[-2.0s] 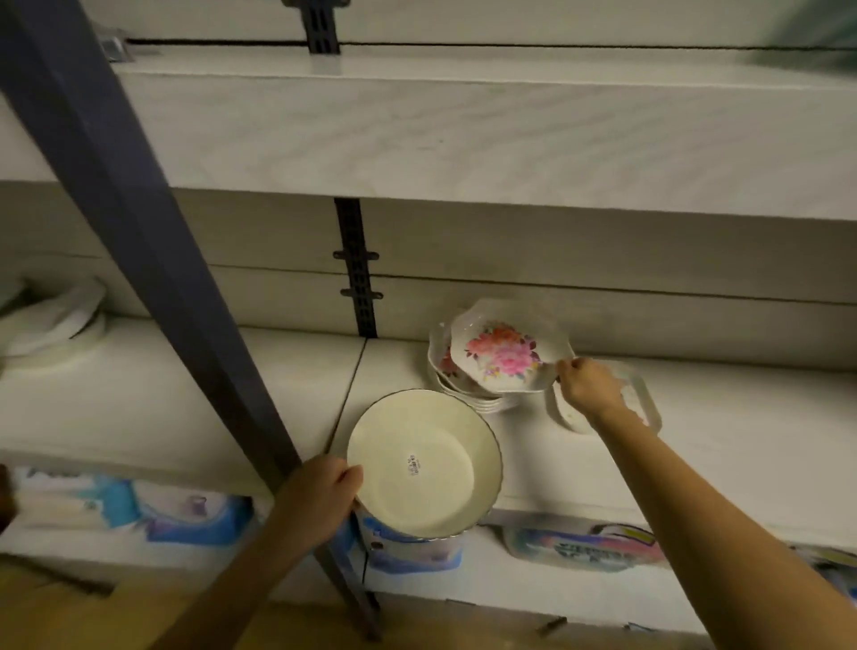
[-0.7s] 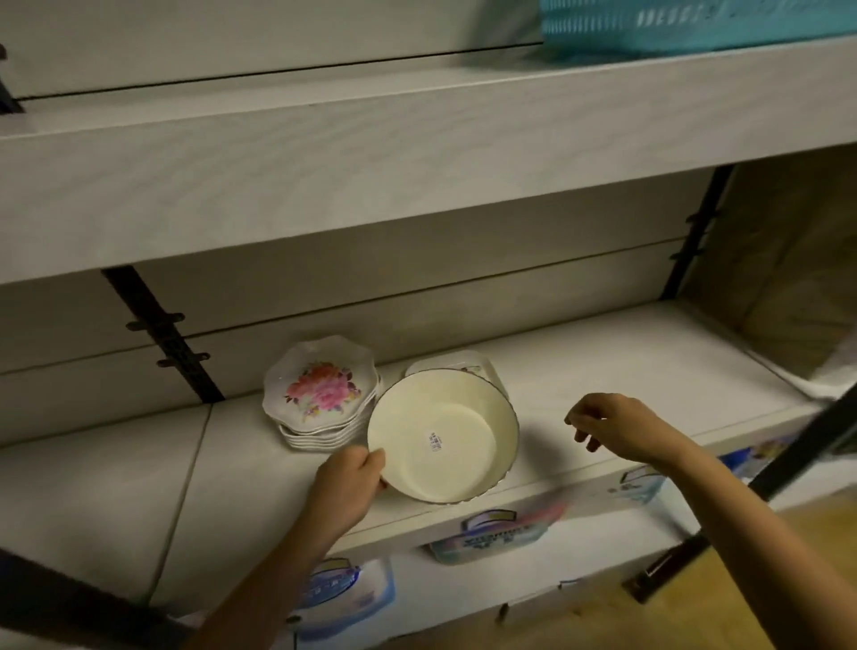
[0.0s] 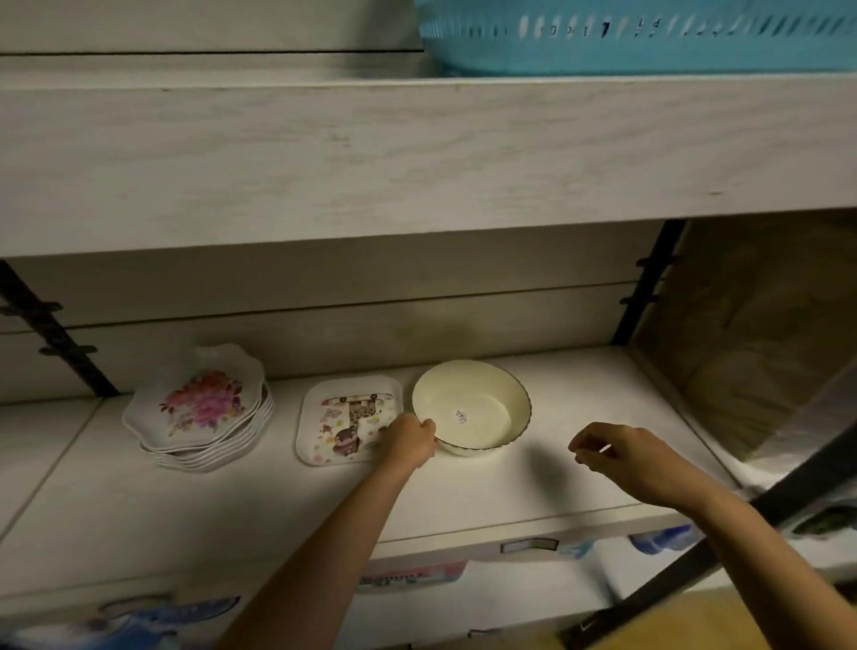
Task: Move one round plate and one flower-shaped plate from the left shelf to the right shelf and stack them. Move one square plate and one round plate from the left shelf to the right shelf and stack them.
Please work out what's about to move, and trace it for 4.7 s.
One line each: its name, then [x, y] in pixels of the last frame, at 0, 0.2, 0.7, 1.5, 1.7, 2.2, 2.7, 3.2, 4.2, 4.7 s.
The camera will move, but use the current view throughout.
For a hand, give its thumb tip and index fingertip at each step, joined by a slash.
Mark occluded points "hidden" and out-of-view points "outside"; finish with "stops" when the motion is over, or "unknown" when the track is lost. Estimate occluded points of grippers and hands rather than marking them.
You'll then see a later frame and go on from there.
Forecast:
left hand: [427, 420]/[430, 445] [425, 410]/[414, 437] [227, 490]/[215, 505] outside outside outside outside outside outside outside
right hand: [575, 449]/[564, 446] [559, 430]/[547, 429] [363, 440]/[362, 450] outside outside outside outside outside outside outside

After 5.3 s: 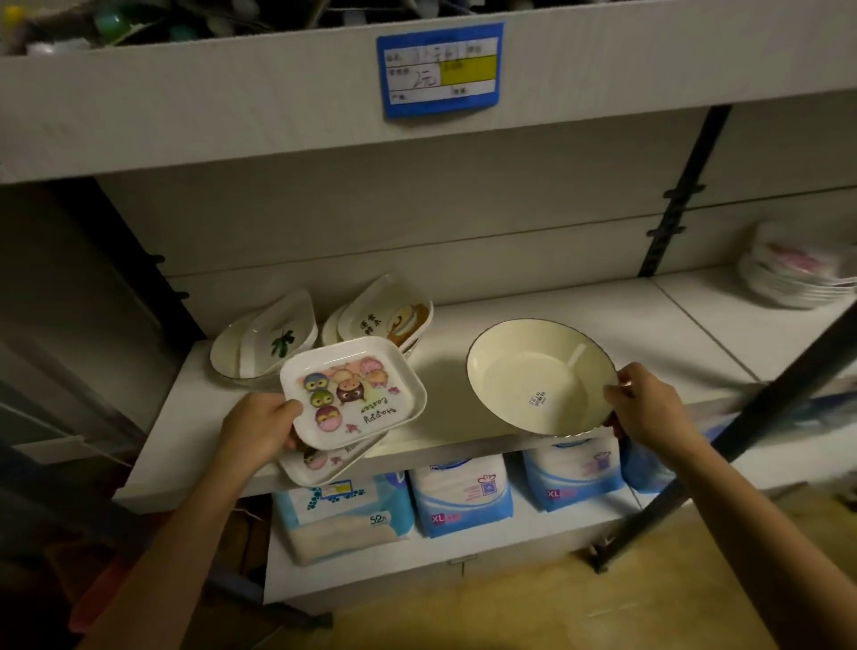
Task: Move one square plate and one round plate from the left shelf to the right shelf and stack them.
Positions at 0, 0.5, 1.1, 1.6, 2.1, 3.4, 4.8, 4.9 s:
cream round plate: [542, 378] [725, 405] outside outside outside outside outside outside
square plate with owl print: [354, 391] [511, 379] [809, 440] outside outside outside outside outside
left hand: [297, 403]/[304, 420] [468, 377]/[468, 406] [791, 431]/[812, 467] outside outside outside outside outside
right hand: [605, 384]/[604, 382] [802, 407]/[797, 410] outside outside outside outside outside outside

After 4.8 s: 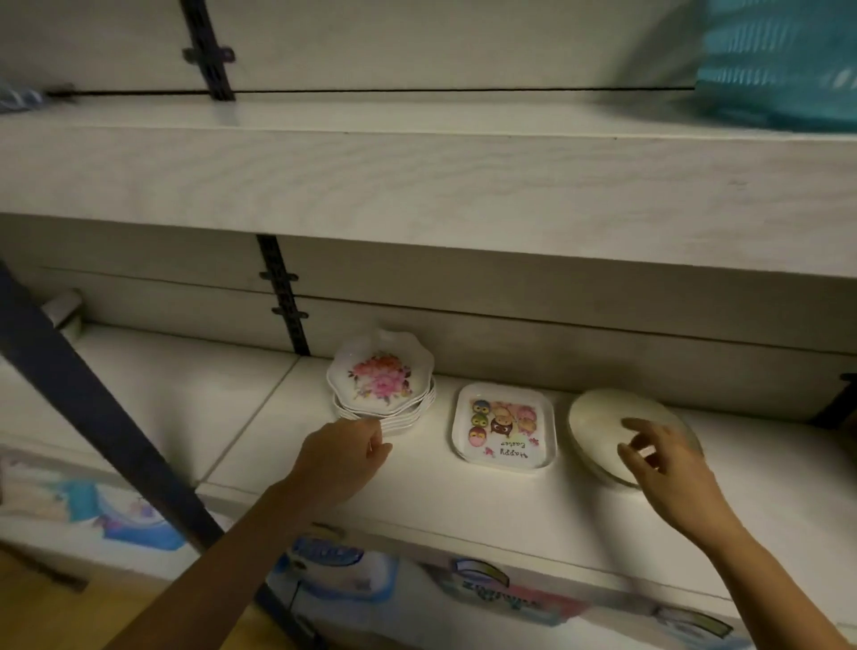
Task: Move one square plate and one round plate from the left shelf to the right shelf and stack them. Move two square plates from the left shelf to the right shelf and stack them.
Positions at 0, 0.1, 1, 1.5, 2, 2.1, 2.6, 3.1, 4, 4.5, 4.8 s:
square plate with owl print: hidden hidden outside outside outside outside outside outside outside [0, 360] outside
square plate with soup bowl print: [32, 323] [32, 323] [32, 323] [32, 323] [32, 323] [32, 323] [32, 323] [32, 323] [30, 324] [14, 320] outside
left hand: [391, 434]/[370, 452] [369, 438]/[345, 459] outside outside outside outside outside outside outside/[7, 332] outside outside
right hand: [618, 447]/[620, 421] [568, 445]/[557, 424] [12, 549]/[21, 516] outside outside outside outside outside [11, 369]/[7, 378] [24, 374]/[32, 386] [12, 386]/[20, 397]

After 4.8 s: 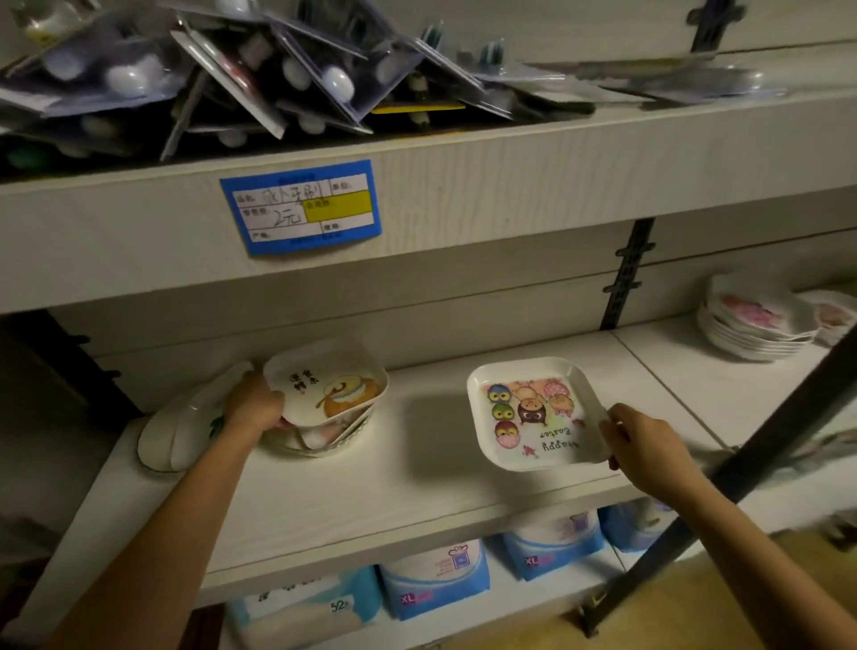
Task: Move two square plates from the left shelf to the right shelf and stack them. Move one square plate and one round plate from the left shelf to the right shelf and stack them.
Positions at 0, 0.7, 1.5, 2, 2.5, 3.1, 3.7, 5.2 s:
square plate with owl print: [538, 413] [849, 544] outside outside outside outside outside outside
square plate with soup bowl print: [325, 381] [609, 464] outside outside outside outside outside hidden
left hand: [276, 400]/[268, 391] [542, 429]/[546, 429] outside outside outside/[846, 321] [841, 299]/[814, 305] outside outside/[849, 507]
right hand: [599, 419]/[596, 430] outside outside outside outside outside outside outside

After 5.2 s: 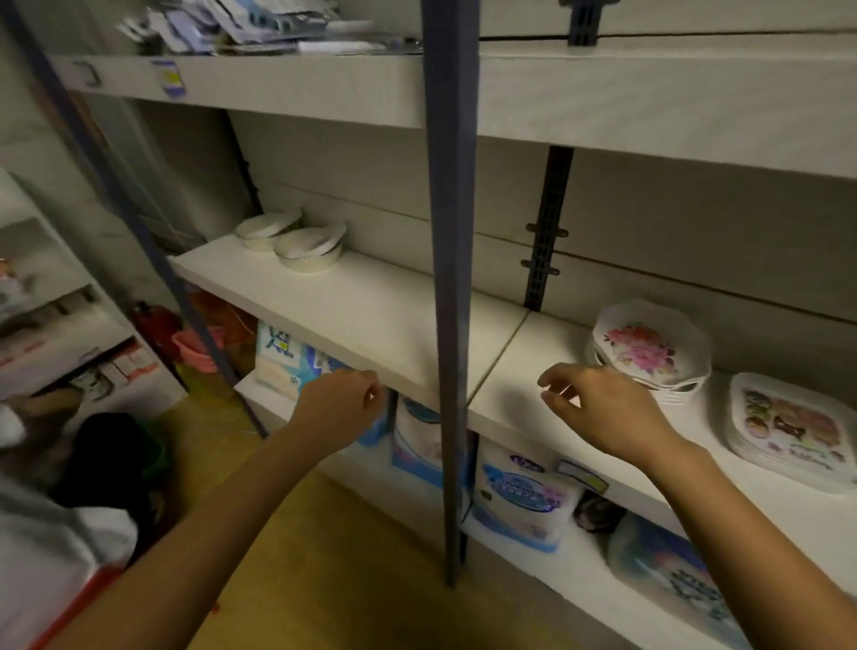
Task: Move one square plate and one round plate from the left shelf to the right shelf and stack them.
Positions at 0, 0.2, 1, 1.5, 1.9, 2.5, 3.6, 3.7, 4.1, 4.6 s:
square plate with pink cartoon print: [316, 241] [316, 241] [316, 241] [316, 241] [316, 241] [326, 236] [325, 258] [325, 257] [331, 261] [353, 330]
cream round plate: [304, 249] [304, 249] [304, 249] [304, 249] [304, 249] [304, 249] [299, 244] [299, 245] [315, 238] [355, 296]
left hand: [385, 381]/[375, 386] [311, 374]/[307, 369] [209, 283]/[206, 289] [230, 245]/[229, 247] [240, 236]/[244, 240] [256, 247]/[251, 260] [268, 246]/[259, 246] [271, 240]/[262, 246] [277, 229]/[264, 235] [313, 275]/[293, 278]
right hand: [541, 387]/[534, 378] [443, 376]/[441, 367] [313, 275]/[320, 274] [313, 244]/[321, 251] [319, 229]/[335, 245] [339, 239]/[349, 251] [341, 265]/[341, 279] [340, 265]/[340, 279] [343, 280]/[337, 297] [360, 366]/[364, 387]

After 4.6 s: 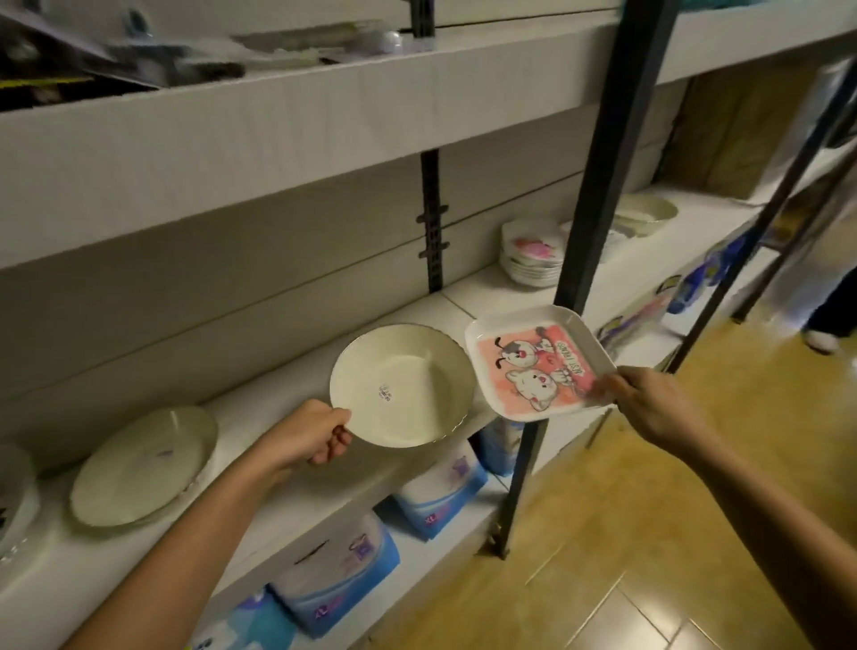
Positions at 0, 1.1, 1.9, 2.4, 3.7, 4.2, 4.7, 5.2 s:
square plate with pink cartoon print: [540, 363] [816, 302] [691, 218] [612, 222] [603, 228] stops
cream round plate: [402, 385] [673, 314] [630, 255] [635, 267] [654, 194] [660, 195] [660, 195] hidden
left hand: [347, 414]/[351, 437] [650, 331]/[674, 344] [625, 267]/[648, 277] [641, 293]/[673, 292] [646, 201]/[667, 206] [656, 204]/[646, 221] [675, 257]/[667, 275] [665, 350]/[658, 370]
right hand: [599, 367]/[593, 389] outside/[856, 328] [725, 211]/[724, 231] [642, 208]/[640, 221] [734, 173]/[738, 186] [705, 181]/[703, 193] [690, 206]/[681, 217] [680, 265]/[668, 276]

